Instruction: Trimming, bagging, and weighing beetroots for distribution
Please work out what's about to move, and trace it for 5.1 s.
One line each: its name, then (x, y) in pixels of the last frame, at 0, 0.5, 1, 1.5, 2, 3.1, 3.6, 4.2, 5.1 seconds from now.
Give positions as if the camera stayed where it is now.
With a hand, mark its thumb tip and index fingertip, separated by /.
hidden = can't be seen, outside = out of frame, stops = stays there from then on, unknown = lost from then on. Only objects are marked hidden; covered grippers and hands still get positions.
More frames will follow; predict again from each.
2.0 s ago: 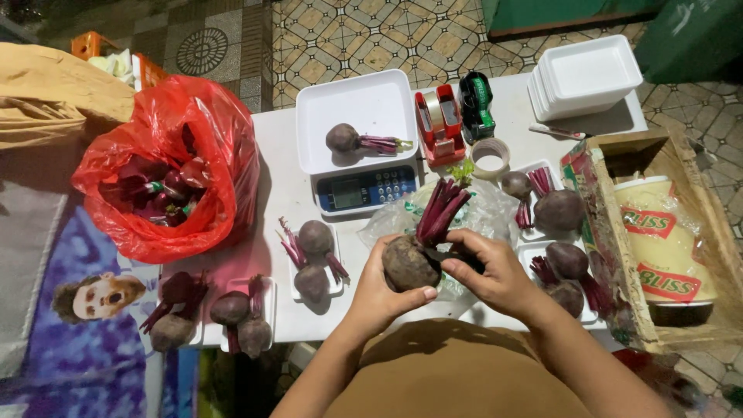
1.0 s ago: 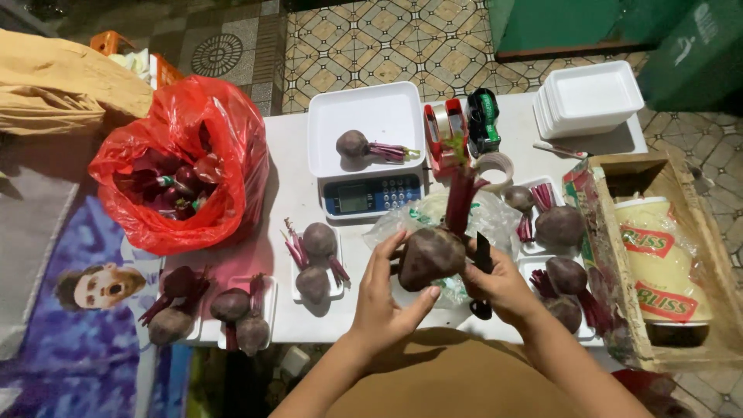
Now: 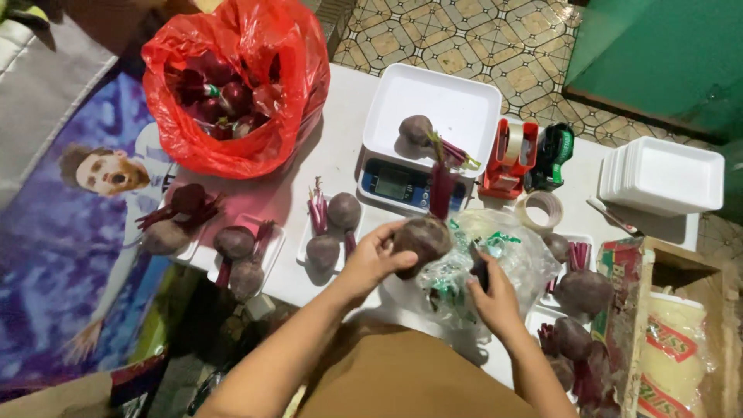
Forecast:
large beetroot with leafy stalks: (424, 238) (440, 108) (435, 106) (429, 99) stops
small beetroot with purple stalks: (417, 131) (417, 131) (417, 131) (417, 131) (417, 131) (417, 131) (417, 131) (406, 139) (335, 205)
white foam tray: (679, 176) (679, 176) (679, 176) (679, 176) (679, 176) (697, 130) (353, 220) (315, 266) (370, 256)
left hand: (417, 258)/(408, 221) (441, 123)/(439, 88) (429, 113)/(440, 90) (450, 80)/(444, 58) (386, 93)/(394, 104) (353, 217)/(356, 212) (333, 239)/(331, 217) (300, 283)/(299, 261) (329, 213)/(366, 213)
right hand: (470, 281)/(480, 254) (539, 242)/(548, 222) (587, 303)/(599, 289) (589, 295)/(601, 281) (641, 233)/(645, 224) (719, 184)/(703, 185) (392, 244)/(381, 221) (392, 158)/(394, 127) (331, 228)/(321, 193)

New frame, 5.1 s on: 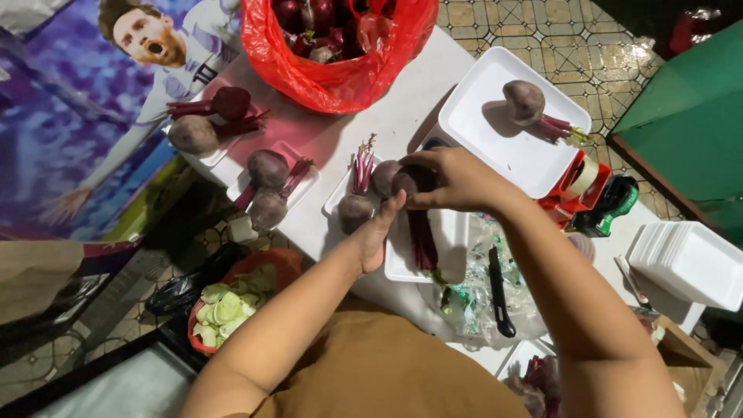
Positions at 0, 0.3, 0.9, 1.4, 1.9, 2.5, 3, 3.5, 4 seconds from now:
large beetroot with leafy stalks: (525, 100) (525, 100) (509, 113) (432, 267) (434, 269) (454, 266) (449, 284) (475, 305) (515, 343)
small beetroot with purple stalks: (414, 182) (394, 187) (358, 181) (397, 179) (403, 196) (403, 197) (407, 227) (445, 233) (495, 268)
white foam tray: (427, 246) (412, 226) (371, 219) (407, 229) (416, 241) (418, 240) (431, 269) (455, 276) (509, 315)
left hand: (404, 188)/(432, 199) (378, 200)/(391, 204) (347, 195)/(373, 184) (385, 186)/(411, 189) (388, 203)/(402, 196) (387, 210)/(418, 213) (404, 232)/(435, 232) (422, 244)/(430, 240) (343, 247)/(346, 250)
right hand: (405, 206)/(400, 163) (416, 166)/(418, 144) (506, 127)/(502, 98) (453, 308)/(426, 305) (457, 304)/(428, 298) (444, 290)/(470, 234) (432, 303)/(461, 256) (486, 319)/(469, 274) (533, 361)/(525, 320)

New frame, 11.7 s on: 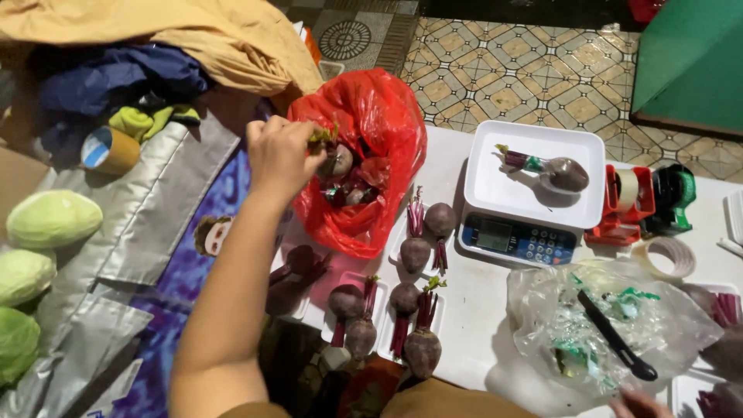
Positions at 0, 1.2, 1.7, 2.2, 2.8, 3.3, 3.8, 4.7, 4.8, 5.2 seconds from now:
red plastic bag of produce: (360, 160) (360, 160) (360, 160) (360, 160) (360, 160) (347, 157) stops
wrapped beetroot with green tape: (334, 160) (520, 188) stops
left hand: (321, 156)/(317, 135) (309, 390)/(297, 365) (319, 390)/(307, 365) (329, 382)/(317, 354) (339, 368)/(327, 340) (323, 200)/(265, 198) (289, 218)/(300, 203) (342, 169)/(348, 165) (354, 159)/(351, 157) (357, 156)/(356, 134)
right hand: (603, 391)/(612, 378) (505, 200)/(521, 179) (512, 184)/(537, 170) (575, 190)/(606, 175) (569, 196)/(591, 177) (407, 235)/(398, 223) (371, 154)/(373, 141) (546, 263)/(529, 229) unknown

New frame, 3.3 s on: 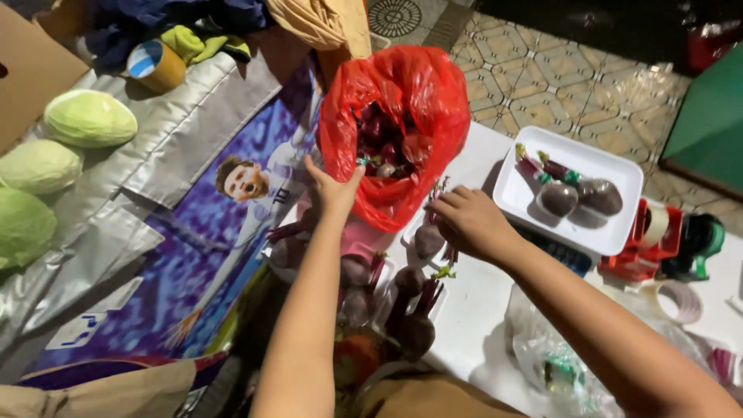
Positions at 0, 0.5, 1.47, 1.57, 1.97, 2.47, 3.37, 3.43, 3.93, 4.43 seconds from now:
wrapped beetroot with green tape: (556, 199) (556, 199) (556, 199) (556, 199) (556, 199) (556, 199) (586, 216) (624, 235) (687, 374) outside
small wrapped beetroot with green tape: (384, 170) (384, 170) hidden hidden hidden (336, 131) (470, 210) (494, 206) (530, 198) (535, 198)
left hand: (356, 171)/(300, 156) (320, 180)/(336, 168) (381, 145)/(386, 143) (391, 138)/(388, 135) (392, 136)/(396, 114) (337, 139)/(344, 133) (473, 239)/(482, 207) (493, 235)/(503, 195) (516, 216)/(539, 180) (525, 200)/(540, 168)
right hand: (438, 223)/(432, 209) (415, 136)/(419, 124) (568, 281)/(561, 244) unknown

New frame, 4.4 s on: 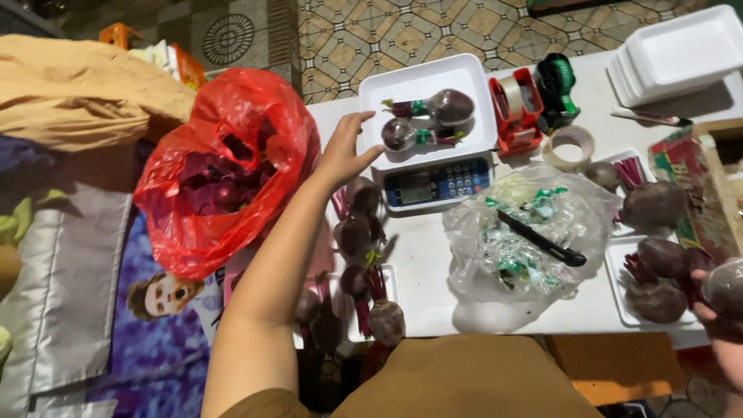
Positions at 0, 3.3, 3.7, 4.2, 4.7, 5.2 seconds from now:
wrapped beetroot with green tape: (727, 289) hidden hidden (518, 249) (505, 263) (421, 164)
wrapped beetroot with green tape: hidden (162, 192) (235, 219) (412, 263) (401, 283) (303, 379)
left hand: (381, 149)/(373, 113) (98, 202)/(137, 173) (196, 208)/(230, 196) (418, 305)/(426, 236) (362, 281)/(426, 256) (273, 399)/(314, 345)

